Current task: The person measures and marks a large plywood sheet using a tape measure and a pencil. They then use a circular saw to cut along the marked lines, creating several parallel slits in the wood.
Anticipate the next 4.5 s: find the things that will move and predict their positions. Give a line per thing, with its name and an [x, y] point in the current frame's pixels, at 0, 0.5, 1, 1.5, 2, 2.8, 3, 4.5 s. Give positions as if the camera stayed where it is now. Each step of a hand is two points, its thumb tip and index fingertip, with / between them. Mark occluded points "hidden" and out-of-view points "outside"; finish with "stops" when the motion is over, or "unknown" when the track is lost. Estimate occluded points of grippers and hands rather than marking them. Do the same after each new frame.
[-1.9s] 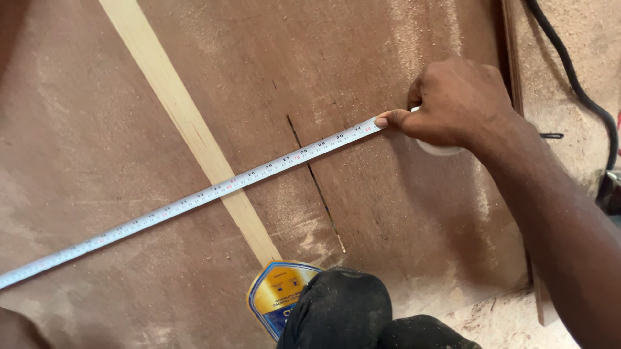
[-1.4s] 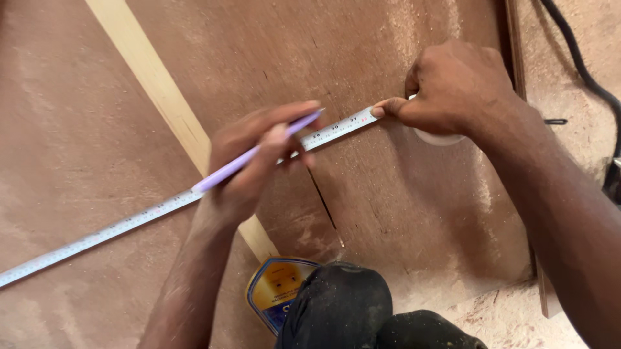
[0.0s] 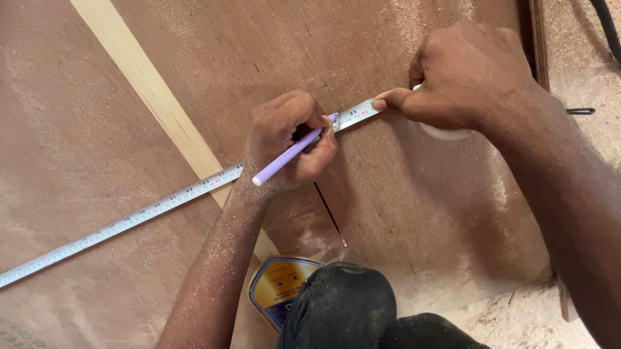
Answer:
white and blue tape measure: [444, 122] [446, 123] [447, 123] [442, 112] [442, 199] [416, 302] [401, 324] hidden
purple pencil: [294, 151] [296, 151] [298, 149] [279, 123] [250, 215] outside outside outside
left hand: [325, 133]/[306, 133] [325, 135]/[311, 134] [326, 133]/[312, 133] [308, 98]/[305, 91] [249, 190]/[244, 176] outside outside [3, 174]/outside
right hand: [382, 111]/[429, 96] [383, 108]/[429, 91] [385, 108]/[429, 88] [378, 105]/[424, 94] [389, 182]/[408, 170] [382, 255]/[382, 258] [366, 271]/[371, 278] [536, 309]/[558, 303]

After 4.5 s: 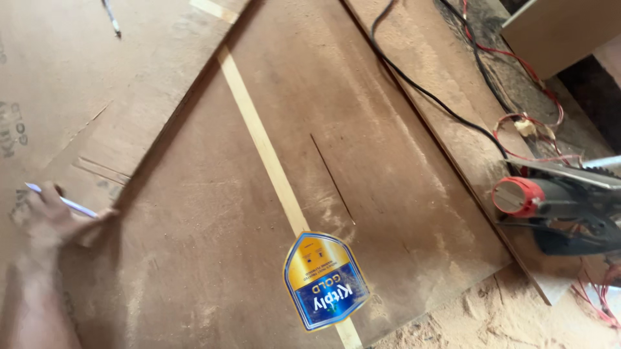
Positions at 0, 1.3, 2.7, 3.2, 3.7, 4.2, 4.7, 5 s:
purple pencil: [63, 201] [254, 266] [254, 104] stops
long plywood strip: [155, 102] [305, 176] [328, 178] [334, 180] [338, 181] [338, 182] stops
left hand: [112, 208]/[50, 192] [271, 262]/[252, 246] [285, 113]/[232, 101] stops
right hand: [531, 325]/[547, 319] [377, 306]/[374, 300] [387, 334]/[383, 348] [389, 334]/outside stops

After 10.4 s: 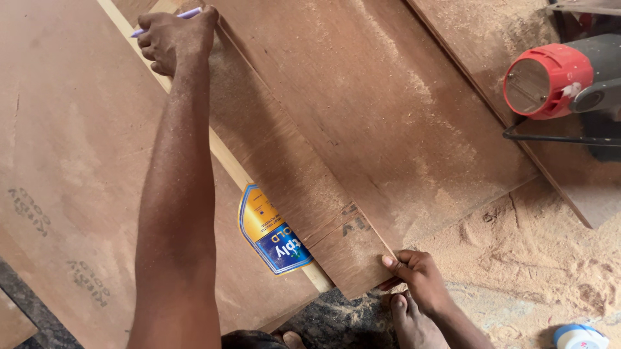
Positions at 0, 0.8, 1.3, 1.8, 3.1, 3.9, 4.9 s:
purple pencil: [167, 22] [166, 21] [158, 23] [137, 30] [137, 17] [97, 11] [197, 22]
left hand: [212, 19]/[138, 23] [214, 10]/[139, 24] [215, 6]/[135, 25] [210, 5]/[139, 27] outside/[127, 22] [123, 7]/[133, 26] [228, 58]/outside

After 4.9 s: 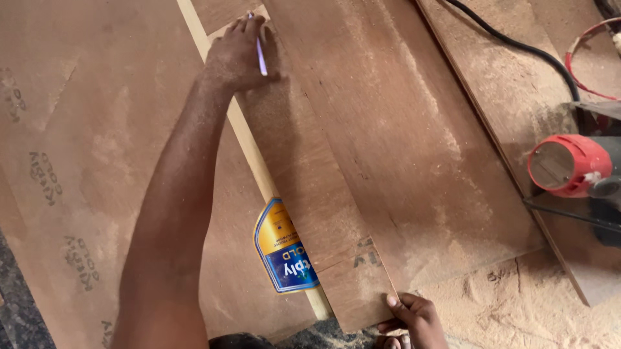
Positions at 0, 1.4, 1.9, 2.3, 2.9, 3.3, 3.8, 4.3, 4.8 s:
purple pencil: [258, 47] [270, 76] [280, 95] [281, 91] [287, 96] [284, 99] [278, 98] [278, 97] [287, 97]
long plywood strip: [283, 155] [246, 51] stops
grey and red circular saw: [585, 170] [585, 170] outside outside outside outside [393, 36] [383, 54] outside
left hand: [276, 82]/[258, 15] [293, 92]/[263, 52] [287, 93]/[271, 66] [288, 88]/[272, 61] [293, 92]/[278, 66] [286, 90]/[277, 70] [280, 90]/[272, 69] [279, 91]/[270, 69] [294, 96]/[276, 68]
right hand: [390, 296]/[382, 304] [473, 313]/[461, 307] outside outside [615, 19]/[578, 37] [407, 120]/[413, 118] [399, 135]/[406, 146] [393, 157]/[402, 158] [440, 115]/[449, 130]

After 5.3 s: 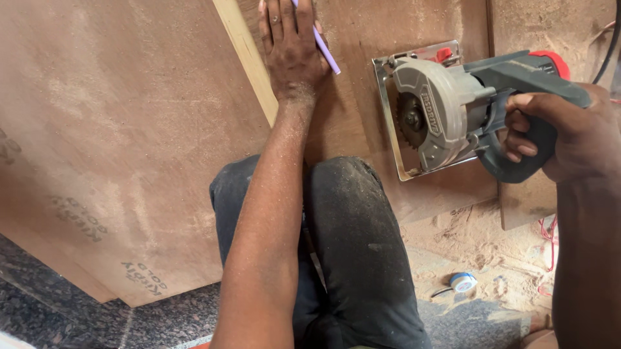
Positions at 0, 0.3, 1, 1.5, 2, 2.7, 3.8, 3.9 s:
purple pencil: [318, 39] [314, 34] [320, 40] [343, 53] [351, 47] [348, 41] [340, 39] [336, 37]
grey and red circular saw: [464, 111] [457, 111] [443, 122] [440, 118] stops
left hand: [311, 23]/outside [308, 23]/outside [311, 25]/outside [326, 45]/[325, 53] [335, 36]/[328, 36] [328, 31]/[325, 28] [325, 32]/outside [326, 31]/outside
right hand: [525, 100]/[511, 105] [508, 107]/[507, 127] [457, 144]/[458, 147] [464, 141]/[467, 154] [467, 139]/[469, 148] [467, 143]/[469, 155] [462, 148]/[464, 163] [462, 147]/[464, 159]

